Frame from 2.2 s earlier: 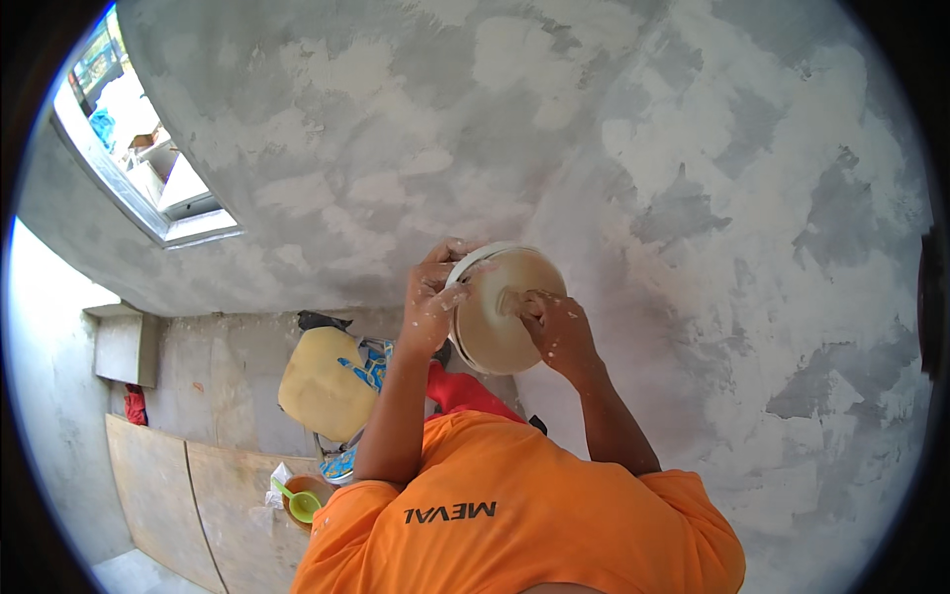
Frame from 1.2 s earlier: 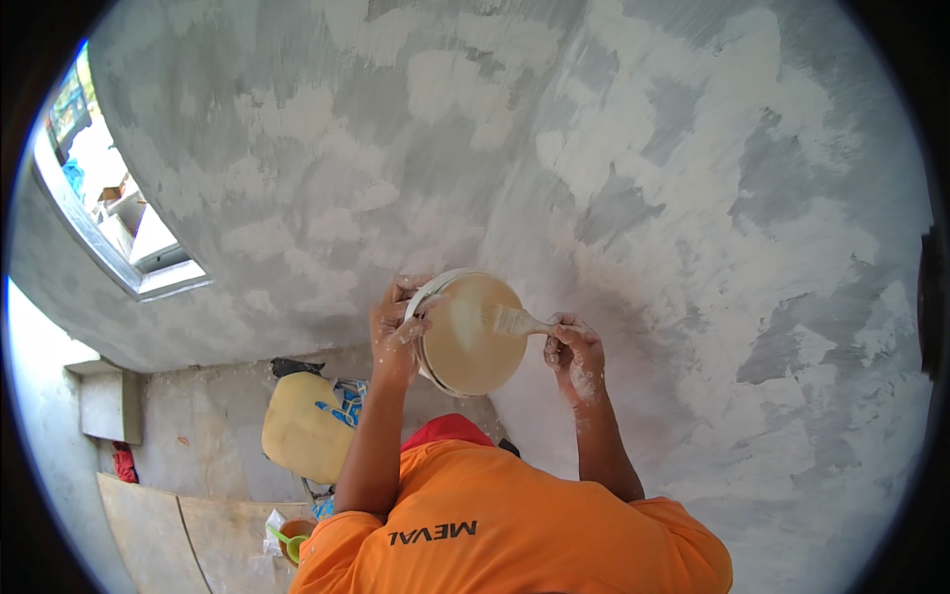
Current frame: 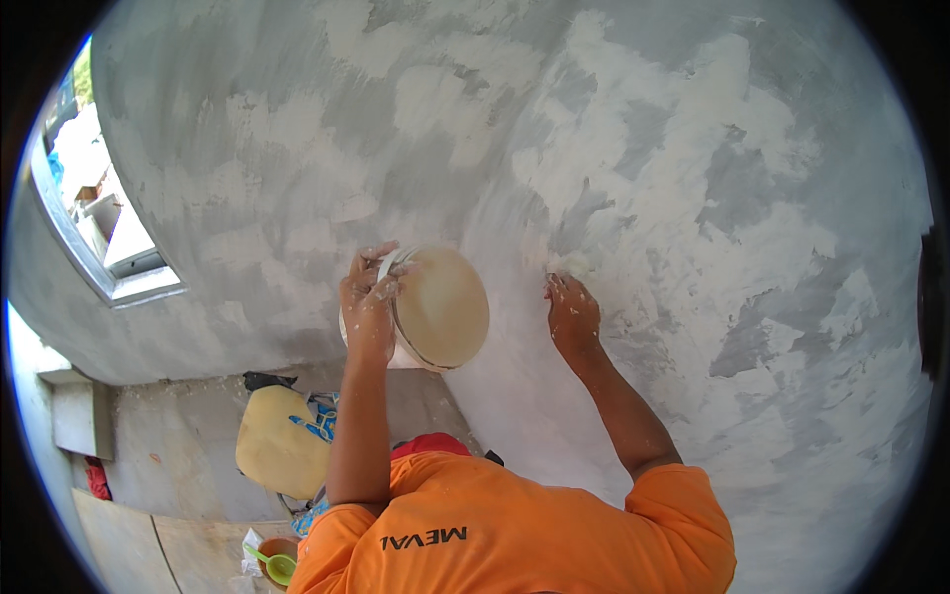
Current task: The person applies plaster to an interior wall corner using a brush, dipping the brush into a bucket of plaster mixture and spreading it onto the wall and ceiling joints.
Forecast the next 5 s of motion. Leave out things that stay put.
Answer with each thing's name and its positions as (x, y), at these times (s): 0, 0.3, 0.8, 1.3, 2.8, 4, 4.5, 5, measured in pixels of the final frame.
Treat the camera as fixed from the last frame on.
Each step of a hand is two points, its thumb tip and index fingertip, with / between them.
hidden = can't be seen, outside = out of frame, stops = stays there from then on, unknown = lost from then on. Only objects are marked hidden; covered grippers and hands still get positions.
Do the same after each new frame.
white plastic bucket: (427, 307) (418, 316) (407, 319) (403, 327) (387, 326) (402, 323) (439, 337) (462, 339)
plaster-covered paintbrush: (564, 272) (636, 226) (566, 238) (544, 268) (533, 228) (564, 287) (494, 340) (454, 363)
left hand: (395, 287)/(409, 281) (383, 297)/(398, 287) (372, 310)/(391, 285) (394, 319)/(406, 280) (347, 316)/(359, 279) (365, 315)/(379, 282) (391, 343)/(411, 304) (414, 349)/(434, 307)
right hand: (559, 291)/(557, 274) (636, 241)/(635, 219) (578, 246)/(578, 235) (526, 283)/(524, 273) (524, 244)/(528, 238) (550, 309)/(552, 301) (517, 354)/(512, 338) (465, 381)/(452, 368)

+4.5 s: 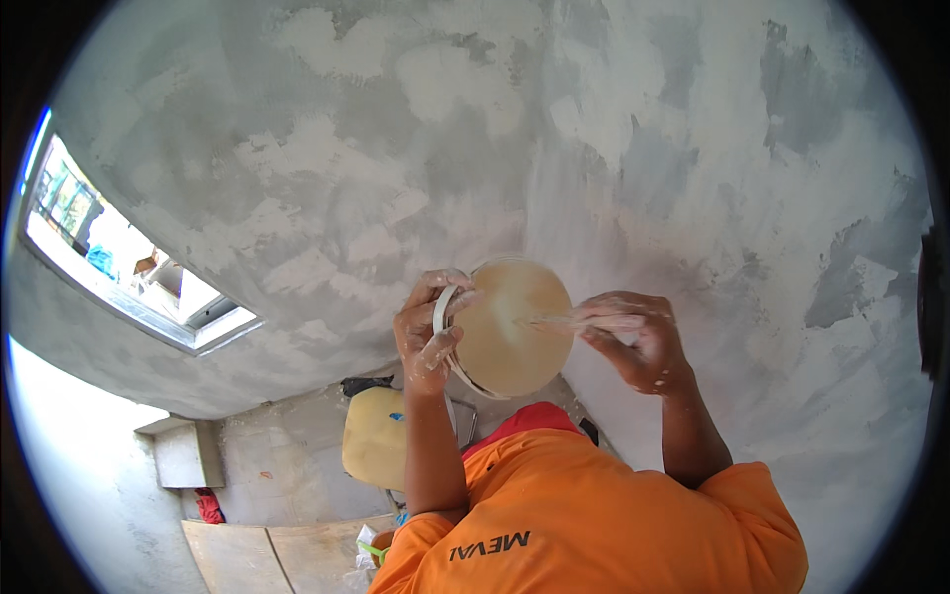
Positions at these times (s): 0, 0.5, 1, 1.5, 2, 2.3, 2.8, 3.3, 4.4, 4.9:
white plastic bucket: (508, 327) (529, 327) (530, 333) (532, 339) (507, 320) (509, 312) (525, 309) (494, 310) (499, 319) (490, 318)
plaster-covered paintbrush: (567, 321) (533, 346) (527, 367) (525, 354) (591, 314) (615, 283) (673, 184) (633, 183) (638, 190) (640, 234)
left hand: (457, 342)/(473, 296) (478, 348)/(495, 298) (504, 381)/(528, 328) (492, 361)/(508, 309) (481, 337)/(494, 289) (493, 312)/(505, 280) (511, 296)/(524, 267) (472, 299)/(482, 278) (442, 322)/(458, 280) (444, 315)/(457, 282)
right hand: (594, 333)/(586, 316) (547, 363)/(532, 351) (547, 384)/(531, 369) (559, 368)/(547, 350) (632, 312)/(628, 317) (668, 295)/(649, 292) (681, 209)/(675, 182) (623, 220)/(616, 201) (604, 222)/(605, 209) (608, 264)/(605, 248)

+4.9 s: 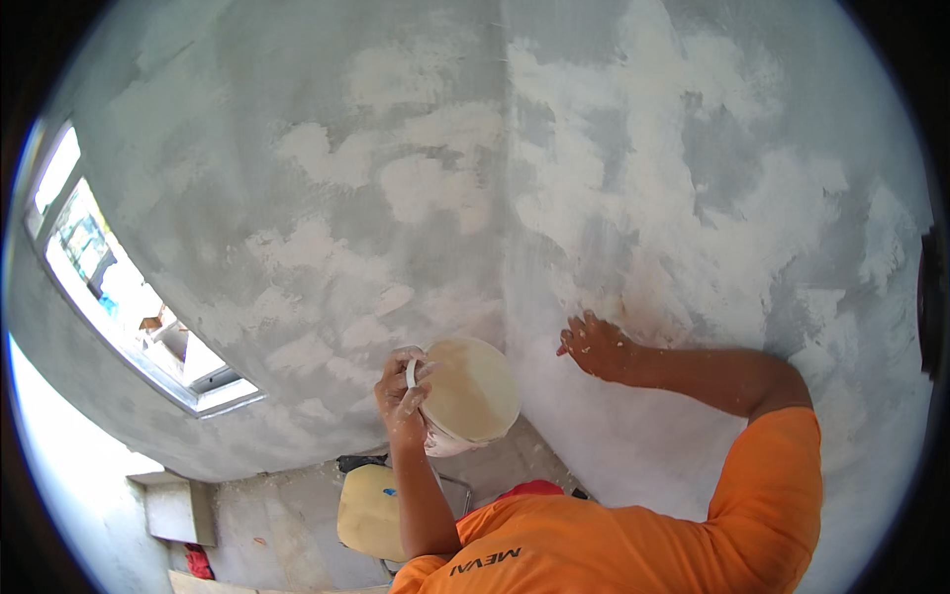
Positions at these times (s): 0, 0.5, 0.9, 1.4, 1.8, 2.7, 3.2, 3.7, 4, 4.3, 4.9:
white plastic bucket: (463, 395) (455, 404) (422, 407) (415, 401) (393, 417) (392, 423) (379, 421) (372, 416) (400, 409) (412, 404) (420, 395)
plaster-covered paintbrush: (606, 313) (630, 173) (587, 304) (583, 247) (532, 210) (527, 217) (516, 282) (561, 276) (541, 215) (551, 263) (568, 277)
left hand: (424, 392)/(435, 365) (421, 399)/(432, 376) (390, 405)/(397, 391) (386, 391)/(394, 382) (358, 406)/(366, 394) (354, 407)/(364, 401) (337, 409)/(348, 394) (353, 401)/(363, 401) (363, 398)/(375, 394) (400, 391)/(409, 379) (411, 390)/(420, 365)
right hand: (577, 344)/(574, 329) (617, 211)/(610, 190) (565, 326)/(560, 313) (565, 290)/(554, 276) (539, 225)/(540, 211) (527, 228)/(521, 234) (523, 291)/(522, 296) (535, 298)/(531, 302) (529, 248)/(526, 250) (523, 296)/(522, 298) (539, 306)/(534, 306)

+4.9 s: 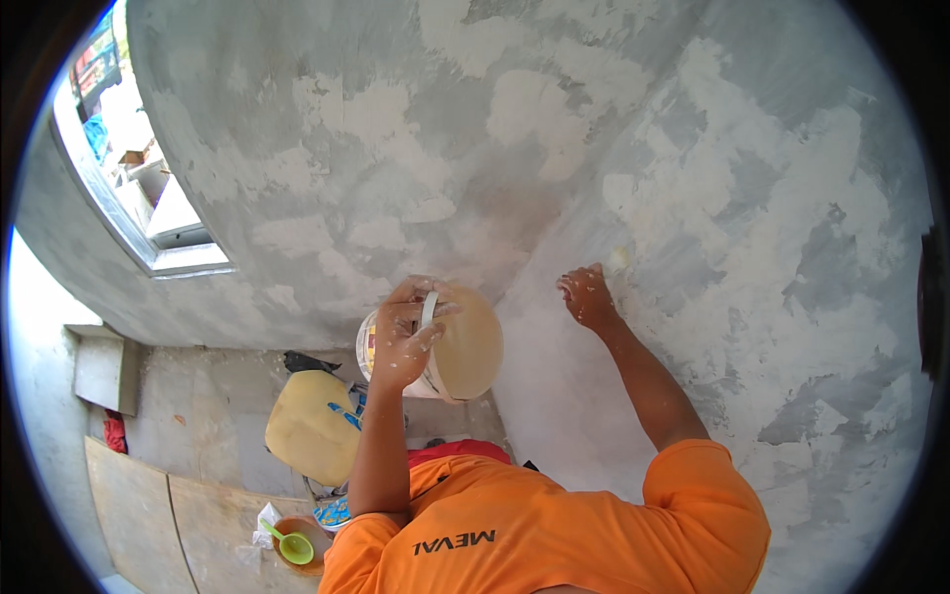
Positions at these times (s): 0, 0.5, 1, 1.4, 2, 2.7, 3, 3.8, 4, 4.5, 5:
white plastic bucket: (444, 343) (485, 339) (527, 342) (548, 355) (527, 368) (525, 365) (573, 331) (580, 312) (555, 304) (558, 319) (538, 315)
plaster-covered paintbrush: (610, 264) (713, 206) (526, 339) (517, 363) (572, 346) (562, 330) (633, 354) (689, 242) (774, 144) (784, 161) (711, 209)
left hand: (436, 335)/(453, 308) (448, 323)/(467, 310) (463, 334)/(492, 302) (483, 361)/(512, 327) (459, 375)/(488, 335) (468, 367)/(494, 334) (524, 296)/(547, 280) (545, 272)/(563, 263) (522, 286)/(540, 279) (519, 299)/(538, 294) (508, 299)/(527, 287)
right hand: (569, 280)/(564, 277) (728, 211)/(721, 209) (520, 348)/(507, 335) (524, 377)/(517, 360) (598, 361)/(590, 344) (617, 352)/(611, 334) (638, 372)/(630, 348) (700, 244)/(698, 233) (751, 192)/(749, 168) (786, 178)/(780, 167) (725, 211)/(718, 204)

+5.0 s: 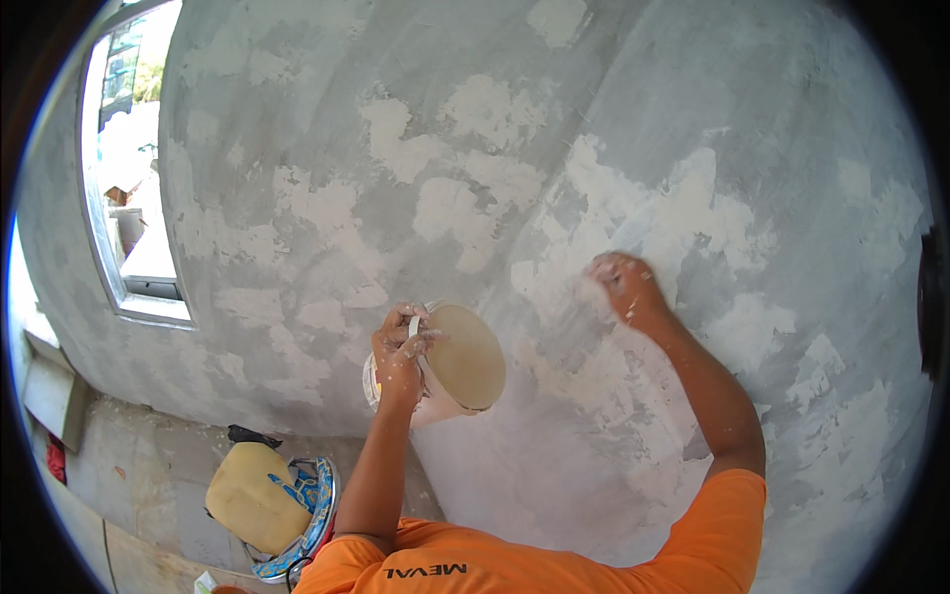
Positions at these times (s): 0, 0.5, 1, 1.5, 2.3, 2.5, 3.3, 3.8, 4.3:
white plastic bucket: (448, 362) (439, 358) (426, 361) (451, 375) (466, 380) (473, 387) (472, 376) (436, 358) (370, 353)
plaster-covered paintbrush: (597, 272) (576, 312) (622, 262) (638, 194) (569, 249) (565, 269) (644, 246) (597, 234) (566, 213)
left hand: (423, 349)/(439, 341) (404, 345)/(424, 332) (397, 343)/(408, 345) (418, 356)/(428, 355) (426, 362)/(436, 361) (432, 373)/(447, 367) (396, 369)/(421, 354) (357, 362)/(378, 345) (288, 367)/(292, 375)
right hand: (607, 270)/(604, 268) (585, 312)/(585, 300) (591, 304)/(588, 290) (623, 207)/(624, 192) (556, 280)/(552, 264) (567, 273)/(569, 262) (651, 245)/(648, 239) (584, 271)/(583, 265) (560, 227)/(558, 222)

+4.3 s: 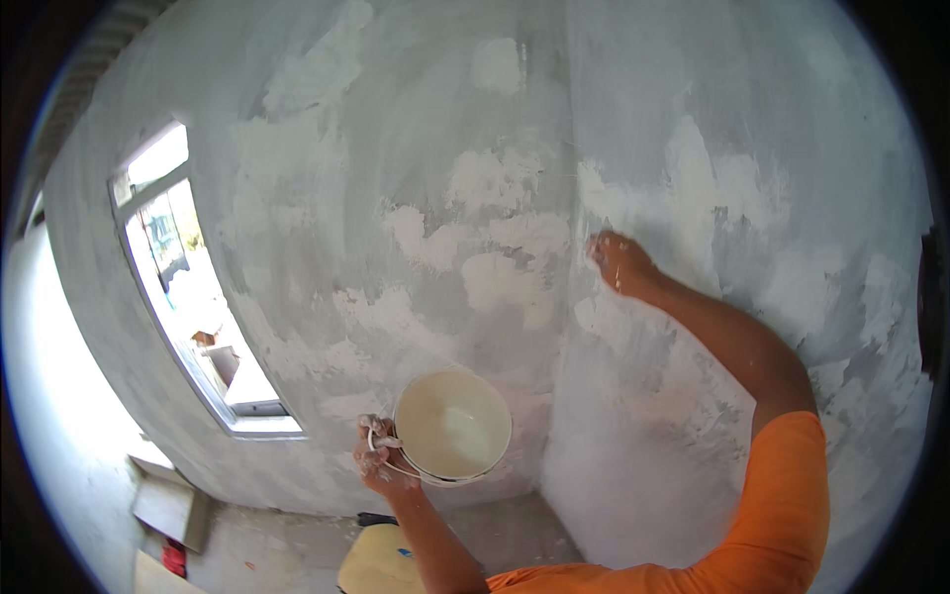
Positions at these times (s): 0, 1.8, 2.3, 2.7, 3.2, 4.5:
white plastic bucket: (451, 426) (563, 435) (564, 449) (549, 450) (517, 430) (450, 442)
plaster-covered paintbrush: (597, 244) hidden hidden (558, 438) (558, 360) (573, 151)
left hand: (383, 451)/(388, 457) (481, 467)/(504, 454) (488, 464)/(517, 444) (490, 458)/(509, 432) (479, 440)/(489, 420) (427, 438)/(428, 429)
right hand: (595, 258)/(594, 254) (587, 452)/(581, 449) (595, 475)/(592, 471) (578, 438)/(573, 441) (579, 355)/(577, 341) (571, 169)/(573, 157)

